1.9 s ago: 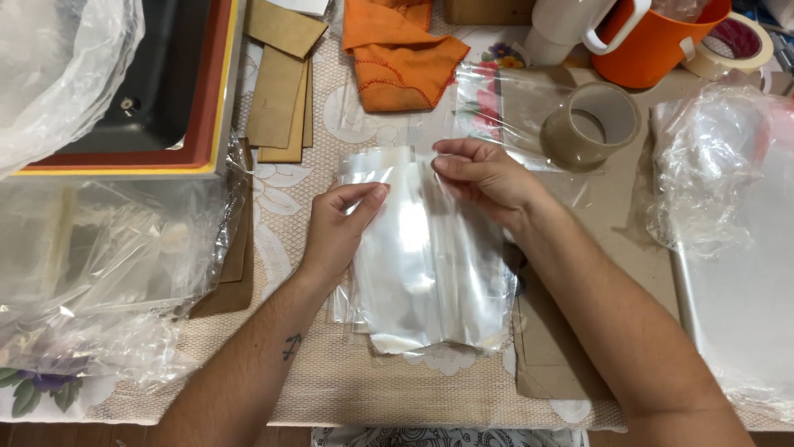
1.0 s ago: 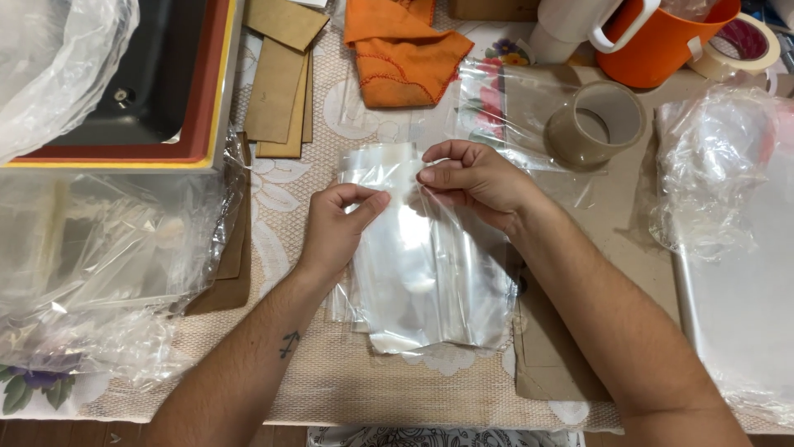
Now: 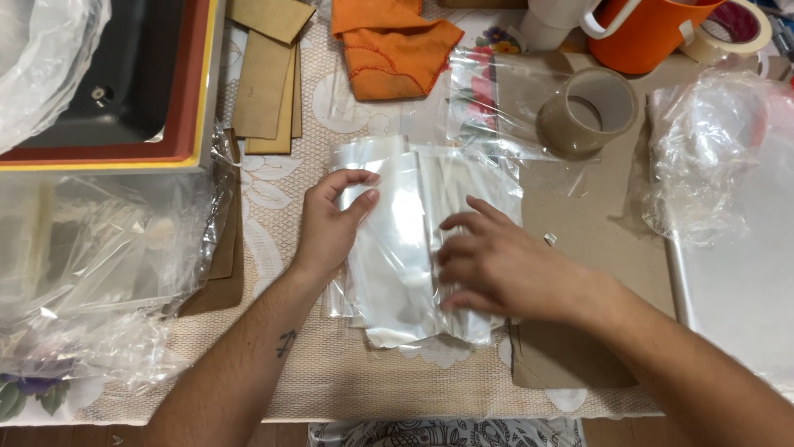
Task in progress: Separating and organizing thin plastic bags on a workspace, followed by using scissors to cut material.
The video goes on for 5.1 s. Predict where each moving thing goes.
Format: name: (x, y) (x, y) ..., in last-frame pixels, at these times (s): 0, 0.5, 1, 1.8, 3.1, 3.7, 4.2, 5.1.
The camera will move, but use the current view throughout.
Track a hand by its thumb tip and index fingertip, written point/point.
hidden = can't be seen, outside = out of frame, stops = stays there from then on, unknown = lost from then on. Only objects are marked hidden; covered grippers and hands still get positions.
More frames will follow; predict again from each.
left hand: (378, 194)/(378, 176) (370, 189)/(373, 172) (367, 189)/(374, 174) (360, 190)/(379, 180) (378, 196)/(374, 171) (386, 203)/(389, 179) (381, 185)/(390, 183) (364, 184)/(368, 173)
right hand: (441, 318)/(446, 286) (464, 372)/(448, 351) (455, 360)/(464, 334) (466, 346)/(445, 333) (503, 235)/(497, 193) (491, 176)/(490, 169) (448, 184)/(410, 218) (498, 169)/(494, 164)

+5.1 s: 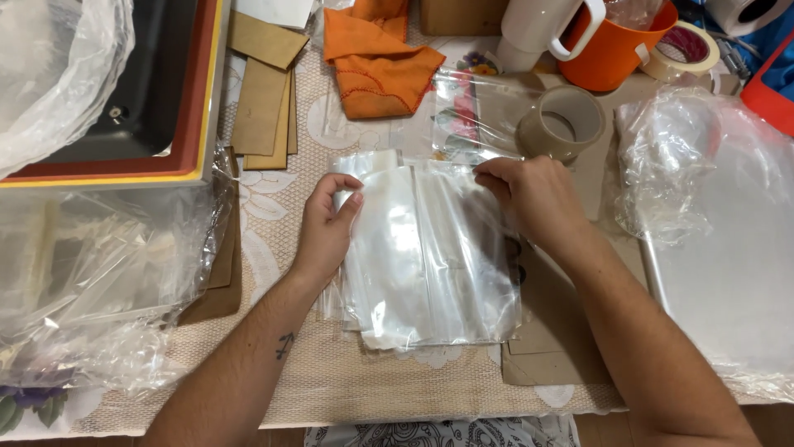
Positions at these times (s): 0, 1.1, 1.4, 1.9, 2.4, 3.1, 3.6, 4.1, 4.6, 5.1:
left hand: (357, 195)/(361, 184) (365, 198)/(363, 163) (368, 202)/(386, 191) (375, 182)/(385, 194) (380, 208)/(374, 201) (370, 197)/(366, 199) (376, 191)/(367, 190) (373, 210)/(387, 201) stops
right hand: (482, 178)/(478, 175) (469, 188)/(472, 176) (474, 181)/(480, 174) (448, 219)/(390, 208) (397, 246)/(396, 190) (395, 206)/(389, 167) (380, 186)/(378, 183) (468, 213)/(468, 180) (469, 171)/(477, 170) (452, 212)/(471, 173)

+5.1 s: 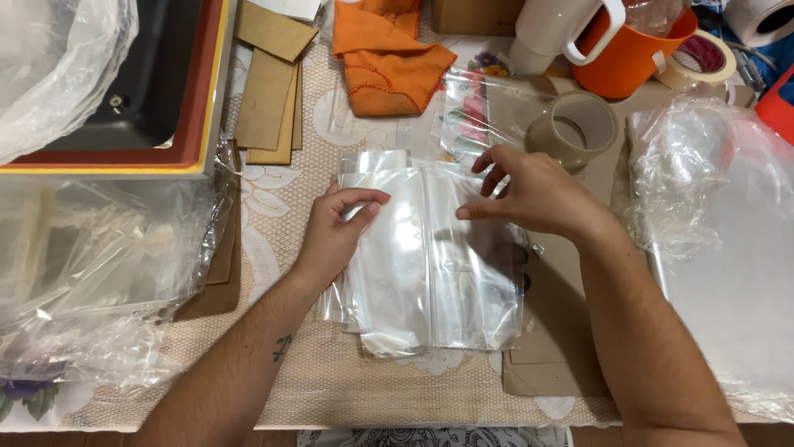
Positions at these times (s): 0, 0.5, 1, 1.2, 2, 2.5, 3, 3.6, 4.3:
left hand: (381, 208)/(393, 197) (383, 209)/(395, 198) (393, 201)/(395, 200) (393, 196)/(393, 193) (391, 210)/(382, 208) (375, 202)/(359, 183) (380, 211)/(383, 205) stops
right hand: (460, 216)/(480, 177) (475, 190)/(477, 195) (398, 201)/(404, 176) (385, 228)/(389, 194) (396, 195)/(388, 187) (402, 197)/(400, 185) (393, 193)/(390, 184) (407, 192)/(410, 187) (398, 192)/(399, 190)

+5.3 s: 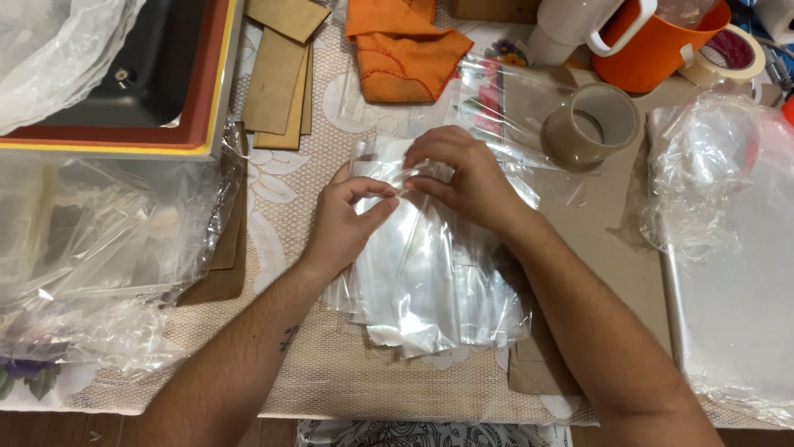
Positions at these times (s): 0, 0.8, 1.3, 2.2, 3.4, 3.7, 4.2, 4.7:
left hand: (396, 205)/(395, 194) (404, 199)/(399, 194) (400, 205)/(393, 200) (399, 203)/(398, 195) (398, 196)/(401, 194) (399, 196)/(394, 195) (392, 195)/(382, 153) (392, 199)/(402, 179)
right hand: (406, 182)/(403, 166) (419, 192)/(415, 168) (405, 191)/(404, 173) (403, 181)/(400, 176) (391, 177)/(383, 175) (463, 193)/(473, 149) (491, 202)/(493, 162) (503, 181)/(511, 173)

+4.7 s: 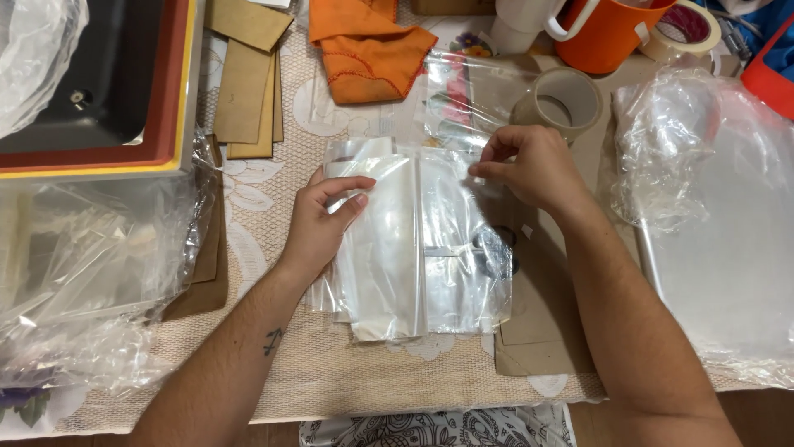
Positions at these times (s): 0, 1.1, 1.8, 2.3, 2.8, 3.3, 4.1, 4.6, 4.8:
black-handled scissors: (480, 252) (480, 252) (480, 252) (480, 252) (480, 252) (480, 252) (476, 244) (494, 239) (539, 215)
left hand: (367, 201)/(374, 181) (375, 202)/(371, 178) (371, 205)/(371, 174) (371, 185)/(372, 170) (371, 203)/(363, 170) stops
right hand: (475, 174)/(482, 165) (368, 137)/(372, 154) (489, 181)/(496, 160) (387, 169)/(374, 159) (477, 192)/(489, 148) (460, 168)/(466, 186) (479, 254)/(474, 229) (498, 254)/(506, 241) (543, 228)/(555, 235)

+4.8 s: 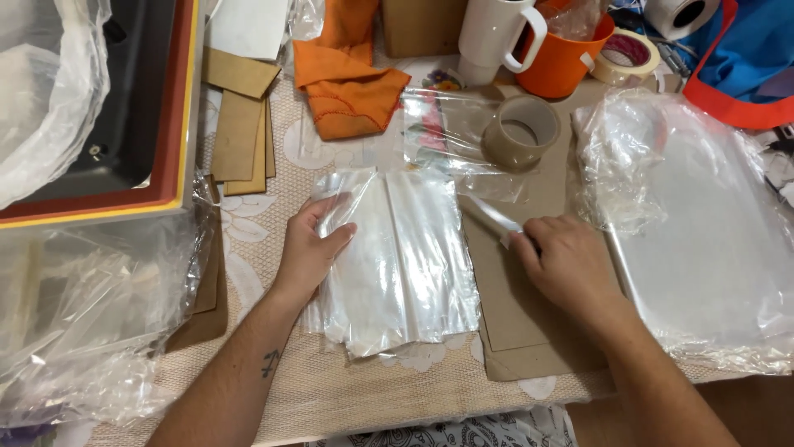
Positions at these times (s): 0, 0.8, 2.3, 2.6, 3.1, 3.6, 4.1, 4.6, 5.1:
stack of clear plastic bags: (392, 262) (400, 259) (391, 256) (355, 252) (364, 229) (374, 219) (370, 235) (381, 246) (385, 251)
black-handled scissors: (509, 226) (546, 248) stops
left hand: (356, 227)/(346, 193) (446, 214)/(403, 146) (354, 245)/(324, 221) (330, 246)/(320, 225) (345, 230)/(327, 201) (345, 250)/(333, 221) (347, 250)/(216, 165) (339, 251)/(308, 223) (342, 253)/(355, 211)
right hand: (515, 238)/(528, 244) (446, 193)/(410, 214) (402, 241)/(421, 222) (366, 241)/(382, 229) (376, 229)/(412, 182) (401, 254)/(412, 227) (395, 278)/(398, 266) (392, 284)/(399, 265) (401, 279)/(404, 289)

